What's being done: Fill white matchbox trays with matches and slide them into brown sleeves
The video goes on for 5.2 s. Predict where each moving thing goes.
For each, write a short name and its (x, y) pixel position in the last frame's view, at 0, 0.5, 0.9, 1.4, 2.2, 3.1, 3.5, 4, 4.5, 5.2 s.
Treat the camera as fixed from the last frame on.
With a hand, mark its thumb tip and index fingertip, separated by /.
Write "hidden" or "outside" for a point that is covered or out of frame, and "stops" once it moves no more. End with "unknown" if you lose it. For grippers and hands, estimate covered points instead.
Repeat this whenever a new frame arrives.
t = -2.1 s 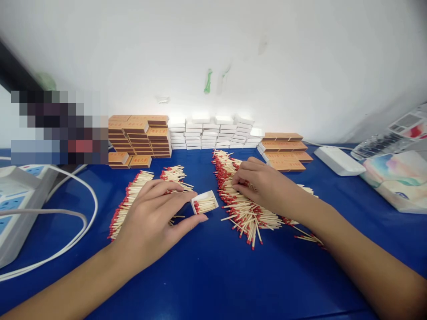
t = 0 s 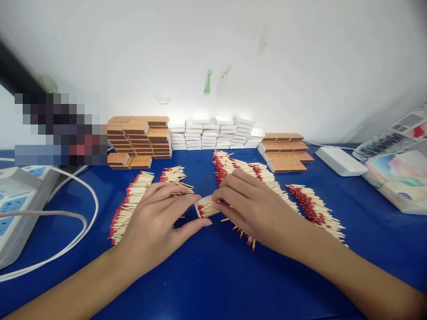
pinch of red-tipped matches: hidden hidden hidden (220, 190) (213, 199) hidden hidden hidden hidden hidden
right hand: (219, 200)/(219, 204) (236, 179)/(238, 184) (236, 180)/(238, 185) (226, 189)/(225, 194) (224, 193)/(223, 197) (233, 181)/(237, 187) (233, 181)/(238, 187) (235, 181)/(240, 188) (235, 182)/(236, 188) (226, 191)/(226, 197)

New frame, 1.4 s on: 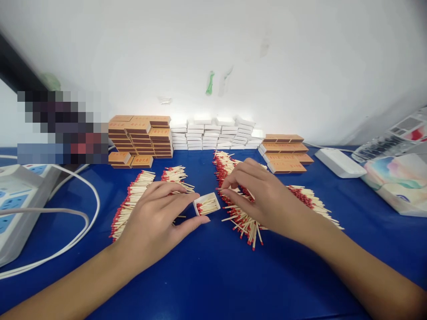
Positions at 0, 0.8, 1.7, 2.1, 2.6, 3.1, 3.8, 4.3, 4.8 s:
pinch of red-tipped matches: (221, 190) (214, 198) hidden hidden hidden hidden hidden hidden hidden
pinch of red-tipped matches: hidden hidden hidden hidden hidden hidden (221, 192) (211, 207) hidden
right hand: (227, 189)/(227, 194) (226, 192)/(224, 197) (234, 181)/(237, 187) (234, 182)/(238, 187) (236, 182)/(241, 189) (236, 182)/(237, 188) (227, 191)/(227, 197) (224, 199)/(218, 207) (235, 180)/(234, 186)

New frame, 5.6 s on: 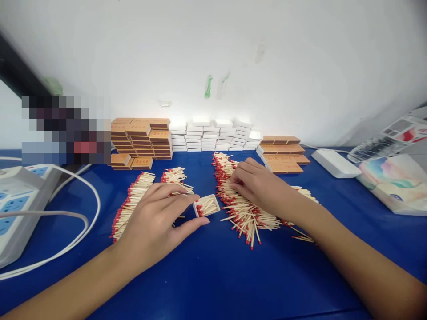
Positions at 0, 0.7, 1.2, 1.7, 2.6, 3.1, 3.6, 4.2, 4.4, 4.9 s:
pinch of red-tipped matches: hidden hidden hidden hidden hidden (222, 186) (208, 206) hidden hidden hidden
right hand: (230, 183)/(235, 189) (231, 184)/(235, 189) (233, 185)/(237, 190) (232, 184)/(236, 191) (234, 183)/(237, 189) (227, 186)/(228, 192) (220, 200)/(219, 204) (234, 182)/(234, 186) (231, 185)/(233, 191) (229, 187)/(232, 192)

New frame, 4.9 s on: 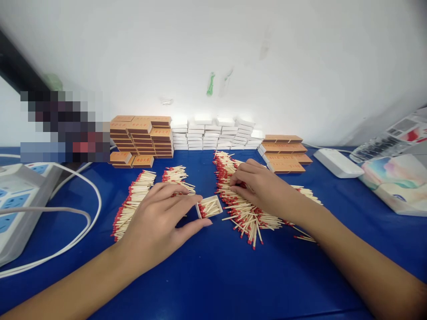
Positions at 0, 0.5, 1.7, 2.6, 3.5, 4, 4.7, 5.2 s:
pinch of red-tipped matches: hidden hidden (228, 187) (213, 202) hidden hidden hidden hidden
pinch of red-tipped matches: hidden hidden hidden hidden hidden hidden (231, 179) (220, 192)
right hand: (232, 186)/(235, 191) (231, 185)/(234, 191) (231, 185)/(237, 192) (222, 199)/(223, 203) (238, 177)/(239, 180) (237, 178)/(239, 184) (236, 177)/(238, 183) (226, 190)/(226, 195)

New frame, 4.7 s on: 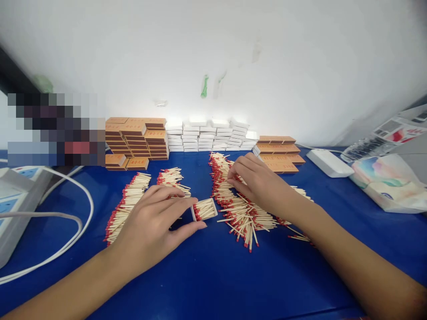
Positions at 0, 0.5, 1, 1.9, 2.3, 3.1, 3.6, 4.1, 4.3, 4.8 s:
pinch of red-tipped matches: (226, 180) (215, 193) (205, 208) hidden hidden hidden hidden hidden hidden hidden
pinch of red-tipped matches: hidden hidden hidden hidden hidden hidden (228, 182) (211, 204) (208, 205) (205, 211)
right hand: (231, 178)/(233, 184) (221, 191)/(220, 196) (211, 205)/(211, 208) (230, 183)/(232, 189) (232, 183)/(234, 189) (229, 182)/(232, 188) (230, 181)/(233, 188) (220, 198)/(221, 203) (218, 202)/(218, 205) (214, 205)/(213, 208)

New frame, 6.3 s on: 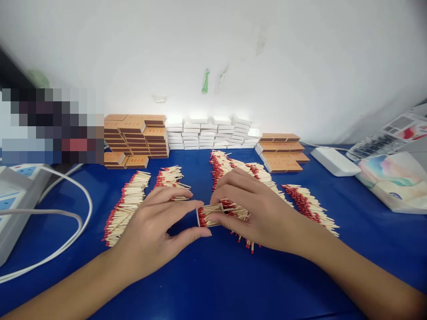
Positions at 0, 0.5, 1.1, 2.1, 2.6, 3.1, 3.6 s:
white matchbox tray: (209, 215) (209, 214) (207, 216) (204, 205) stops
left hand: (207, 229)/(202, 205) (207, 229)/(202, 206) (207, 230)/(202, 206) (201, 217)/(197, 197) stops
right hand: (213, 214)/(213, 210) (217, 209)/(218, 211) (215, 218)/(211, 219) (229, 191)/(229, 196) (229, 189)/(232, 193) (225, 191)/(229, 197) (226, 190)/(233, 196)

